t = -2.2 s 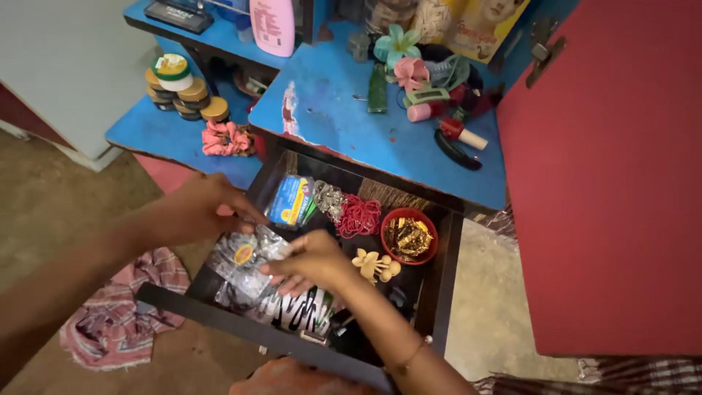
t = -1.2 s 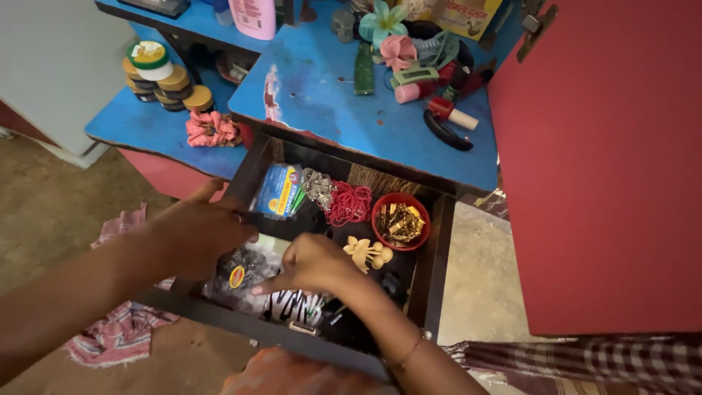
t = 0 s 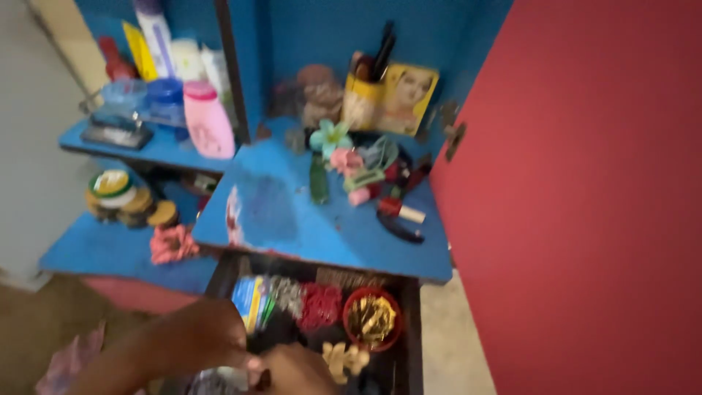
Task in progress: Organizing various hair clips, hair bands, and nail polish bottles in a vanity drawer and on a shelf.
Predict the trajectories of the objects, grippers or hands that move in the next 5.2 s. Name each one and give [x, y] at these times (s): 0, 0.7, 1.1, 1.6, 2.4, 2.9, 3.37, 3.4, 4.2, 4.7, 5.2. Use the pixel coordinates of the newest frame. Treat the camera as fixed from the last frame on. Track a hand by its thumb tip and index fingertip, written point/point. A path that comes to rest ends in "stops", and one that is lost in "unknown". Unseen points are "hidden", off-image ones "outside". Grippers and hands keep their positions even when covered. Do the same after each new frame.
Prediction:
green glitter hair clip: [318, 179] [318, 179] [320, 164] [325, 193] [263, 265] [261, 302] [253, 281] [254, 283] [249, 292] [249, 316] [255, 330]
left hand: [238, 373]/[215, 357] [320, 198]/[315, 181] [330, 188]/[309, 176] [308, 210]/[303, 229] [233, 262]/[247, 257] [244, 307]/[244, 300] [242, 283]/[244, 271] [244, 286]/[247, 273] [238, 294]/[241, 283] [239, 308]/[245, 303] [246, 317]/[250, 318]
right hand: [253, 394]/[258, 385] [354, 249]/[361, 225] [353, 248]/[356, 225] [344, 231]/[338, 226] [291, 269]/[282, 257] [279, 313]/[281, 291] [283, 336]/[275, 321] [286, 335]/[279, 321] [248, 340]/[261, 311] [298, 352]/[305, 340] [288, 333]/[306, 329]

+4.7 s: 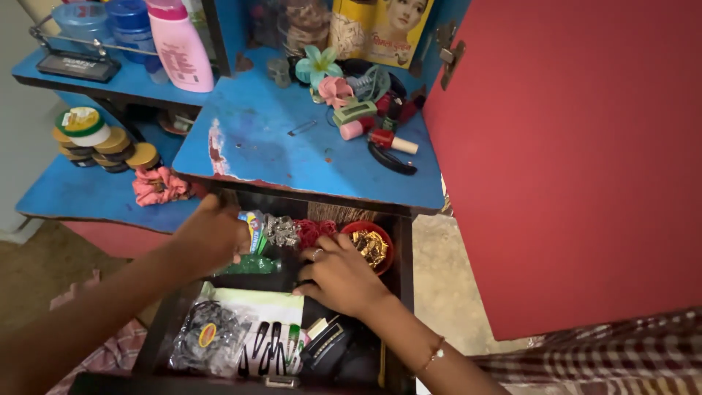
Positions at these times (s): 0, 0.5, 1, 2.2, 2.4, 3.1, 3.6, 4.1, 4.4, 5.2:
green glitter hair clip: [248, 264] [255, 276] [246, 278] stops
teal flower hair clip: [319, 66] [319, 66] [319, 66] [319, 66] [331, 86] [325, 139] [322, 156] [323, 158] [322, 129] [327, 137]
pink flower hair clip: [336, 91] [336, 91] [336, 91] [336, 91] [336, 91] [336, 91] [341, 106] [326, 118] [332, 154] [337, 157]
small black claw clip: [296, 68] [296, 68] [296, 68] [296, 68] [296, 68] [296, 68] [296, 68] [296, 68] [296, 68] [295, 90]
translucent grey claw clip: [280, 71] [280, 71] [280, 71] [280, 71] [280, 71] [280, 71] [280, 71] [280, 71] [280, 71] [261, 106]
left hand: [237, 258]/[242, 254] [244, 265]/[249, 266] [234, 235]/[240, 231] [344, 95]/[346, 57] [337, 95]/[319, 59] [326, 121]/[318, 125] [339, 123]/[351, 95] [323, 112]/[323, 109] [324, 162]/[321, 138] [303, 104]/[293, 76]
right hand: [299, 295]/[305, 285] [287, 278]/[305, 275] [282, 269]/[286, 265] [344, 190]/[349, 172] [344, 189]/[349, 172] [323, 119]/[323, 127] [325, 143]/[313, 149] [338, 145]/[322, 144] [345, 137]/[337, 138] [349, 132]/[334, 139]

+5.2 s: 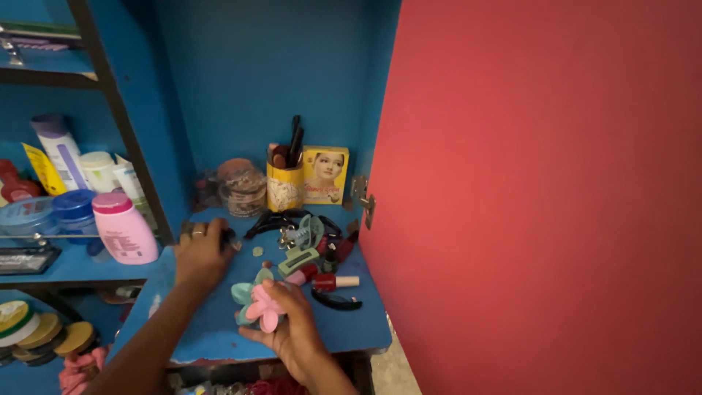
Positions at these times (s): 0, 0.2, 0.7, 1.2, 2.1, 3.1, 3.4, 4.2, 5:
teal flower hair clip: [250, 296] [252, 295] [252, 306] outside [293, 387] [290, 391] stops
pink flower hair clip: [265, 307] [266, 306] [269, 314] outside outside outside stops
small black claw clip: [227, 237] [217, 239] [179, 274] [173, 343] outside outside outside outside outside
translucent grey claw clip: [186, 273] [182, 281] [169, 305] [146, 378] hidden hidden hidden outside outside
left hand: [236, 247]/[225, 224] [227, 247]/[210, 230] [155, 267]/[185, 265] [154, 356]/[168, 345] outside outside outside outside outside
right hand: [273, 283]/[263, 287] [274, 283]/[268, 282] [276, 293]/[272, 288] [276, 394]/[270, 380] [303, 383]/[301, 370] [293, 391]/[298, 373] [290, 393]/[294, 377] stops

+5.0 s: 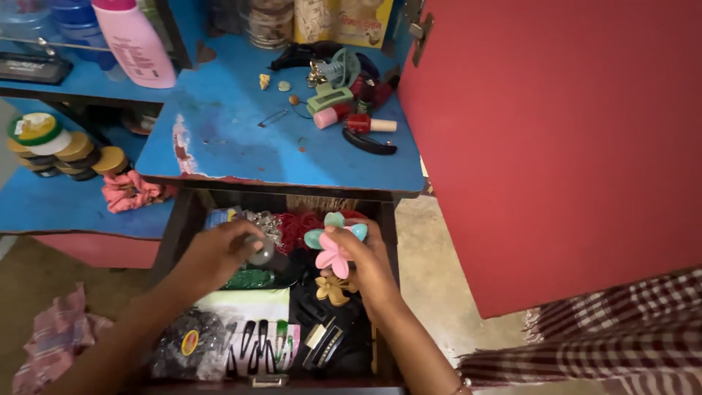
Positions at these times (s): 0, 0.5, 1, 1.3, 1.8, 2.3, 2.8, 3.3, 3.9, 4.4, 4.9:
teal flower hair clip: [335, 233] [336, 232] [337, 232] [323, 242] [290, 262] [231, 214] [234, 220] [266, 212] [293, 221] [306, 222] [315, 217]
pink flower hair clip: [335, 255] [336, 254] [336, 254] [332, 264] [336, 278] [353, 250] [355, 239] [383, 248] [390, 249] [378, 252] [403, 303]
left hand: [261, 244]/[260, 237] [267, 247]/[260, 240] [259, 255]/[242, 255] [267, 242]/[248, 241] [286, 238]/[296, 233] [214, 201]/[231, 203] [228, 214]/[223, 208] [254, 218]/[256, 204] [288, 213]/[276, 208] [288, 210]/[279, 202] [315, 229]/[299, 226]
right hand: [335, 229]/[339, 224] [337, 229]/[342, 224] [337, 230]/[342, 224] [332, 241]/[331, 230] [328, 252]/[305, 235] [358, 223]/[350, 224] [359, 229]/[364, 228] [382, 234]/[381, 219] [385, 236]/[391, 231] [382, 238]/[368, 242] [397, 291]/[390, 289]

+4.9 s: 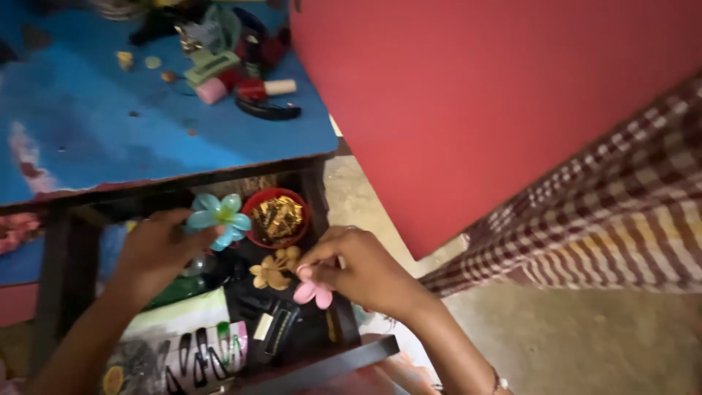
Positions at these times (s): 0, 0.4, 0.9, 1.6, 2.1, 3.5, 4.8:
teal flower hair clip: [219, 219] [228, 218] [223, 221] [223, 220] [210, 221] [121, 240] [61, 261]
pink flower hair clip: [314, 287] [309, 293] [288, 290] [296, 300] [286, 303] stops
left hand: [220, 232]/[204, 234] [224, 230]/[207, 227] [213, 228]/[199, 229] [197, 220]/[200, 227] [171, 216]/[185, 219] [86, 257]/[96, 264] [97, 296]/[64, 254]
right hand: [308, 276]/[301, 276] [325, 276]/[322, 271] [311, 288]/[307, 279] [292, 293]/[320, 307] [286, 258]/[275, 246] [168, 277]/[171, 234] [137, 274]/[122, 242]

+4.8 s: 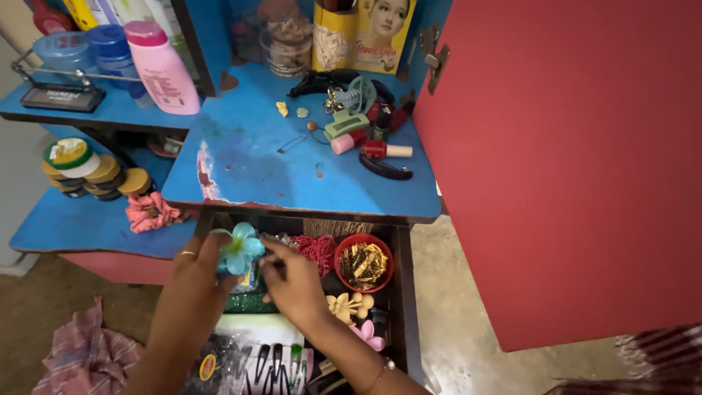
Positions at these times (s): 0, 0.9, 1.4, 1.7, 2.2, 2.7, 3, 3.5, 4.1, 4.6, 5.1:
teal flower hair clip: [238, 248] [275, 229] stops
red nail polish with white cap: [387, 150] [387, 150] [387, 150] [369, 142] [352, 133] [411, 157] [404, 164] [401, 155] [393, 165] [406, 162] [383, 180]
dark red nail polish with pink cap: [349, 140] [349, 140] [349, 140] [349, 140] [349, 140] [360, 136] [359, 135] [372, 152] [405, 178] [415, 176] [404, 182]
dark green nail polish with black cap: [382, 124] [382, 124] [382, 124] [382, 124] [382, 124] [382, 124] [382, 124] [382, 124] [395, 121] [369, 126] [391, 180]
left hand: [236, 280]/[226, 239] [260, 210]/[253, 201] [310, 180]/[311, 170] [338, 171]/[350, 142] [335, 152]/[333, 144] [351, 141]/[354, 137] [353, 142]/[356, 123] [369, 156]/[376, 145] [387, 121]/[394, 104] [371, 132]/[376, 111] [403, 171]/[397, 162]
right hand: [266, 269]/[261, 239] [359, 184]/[358, 162] [365, 170]/[385, 138] [353, 174]/[362, 139] [361, 158]/[378, 124] [405, 147]/[388, 160] [396, 148]/[383, 161] [422, 130]/[372, 142] [380, 174]/[374, 165] [394, 169]/[388, 158] [399, 152]/[375, 154]

